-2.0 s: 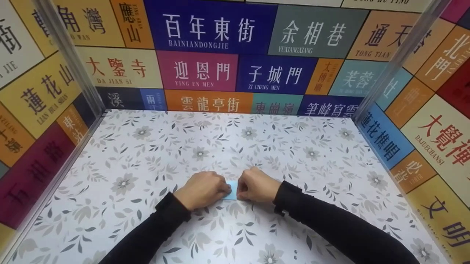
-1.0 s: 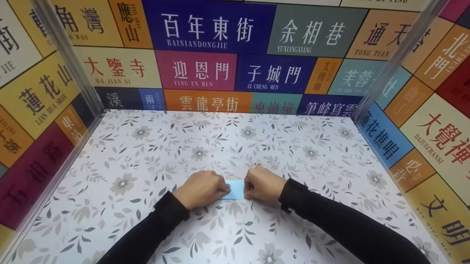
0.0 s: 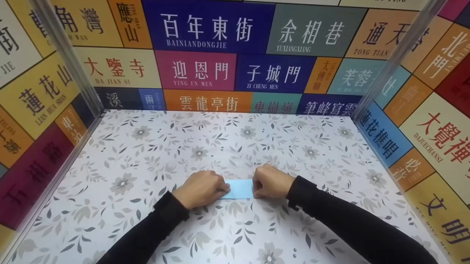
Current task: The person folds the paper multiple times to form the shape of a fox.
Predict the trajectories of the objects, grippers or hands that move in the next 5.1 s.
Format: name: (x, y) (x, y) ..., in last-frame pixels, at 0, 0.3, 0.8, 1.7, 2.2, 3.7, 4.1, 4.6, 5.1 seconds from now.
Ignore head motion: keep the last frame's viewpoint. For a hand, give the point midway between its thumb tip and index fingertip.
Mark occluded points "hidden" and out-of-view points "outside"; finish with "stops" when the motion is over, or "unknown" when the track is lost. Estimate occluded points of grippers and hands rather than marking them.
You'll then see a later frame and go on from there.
left hand: (232, 188) (232, 189) (232, 189) (234, 188) (238, 190) (229, 191) (226, 192) (222, 193) (219, 194)
right hand: (260, 192) (260, 192) (255, 186) (245, 188) stops

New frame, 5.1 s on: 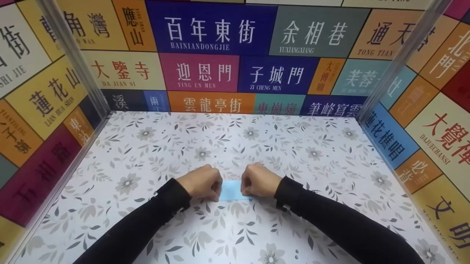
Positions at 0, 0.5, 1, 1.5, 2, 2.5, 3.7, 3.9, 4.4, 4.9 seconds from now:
left hand: (222, 195) (222, 194) (227, 187) (236, 187) stops
right hand: (248, 189) (248, 189) (248, 188) (249, 188) (249, 188) (261, 175) (260, 178) (259, 176) (258, 181) (254, 186)

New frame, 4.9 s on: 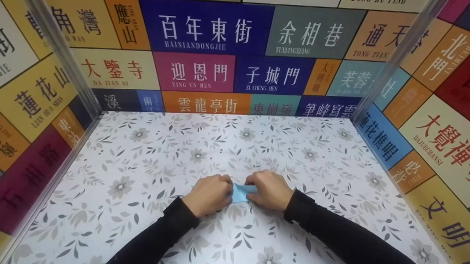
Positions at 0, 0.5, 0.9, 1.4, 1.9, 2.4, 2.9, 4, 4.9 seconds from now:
right hand: (251, 189) (249, 195) (248, 202) (247, 204) (247, 204) (247, 205) (245, 208) (247, 184) (252, 186)

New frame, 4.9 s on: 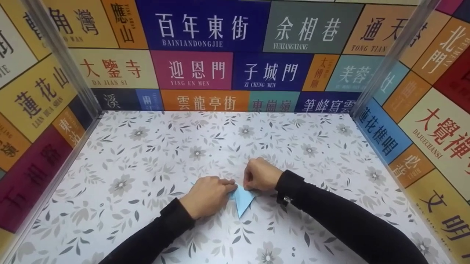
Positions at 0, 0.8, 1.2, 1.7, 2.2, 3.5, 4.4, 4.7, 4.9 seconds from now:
light blue origami paper: (239, 197) (239, 197) (239, 197) (240, 197) (239, 197) (236, 196) (230, 192) stops
left hand: (237, 185) (237, 186) (237, 186) (238, 185) (238, 186) (234, 186) (216, 179) stops
right hand: (250, 182) (255, 189) (258, 191) (261, 191) (251, 185) (245, 186) stops

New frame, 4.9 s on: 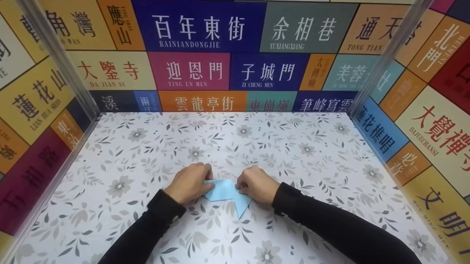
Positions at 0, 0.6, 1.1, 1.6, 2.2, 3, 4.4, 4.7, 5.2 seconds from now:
light blue origami paper: (228, 191) (231, 194) (232, 196) stops
left hand: (216, 179) (227, 189) (229, 195) (230, 199) (231, 200) (232, 201) (232, 201) (230, 198) (229, 181)

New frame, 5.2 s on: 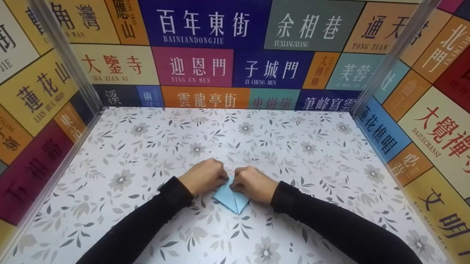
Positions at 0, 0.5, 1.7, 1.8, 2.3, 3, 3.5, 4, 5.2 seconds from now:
left hand: (230, 177) (230, 177) (225, 183) (224, 184) (225, 187) (223, 189) (220, 191) (220, 192) (230, 185)

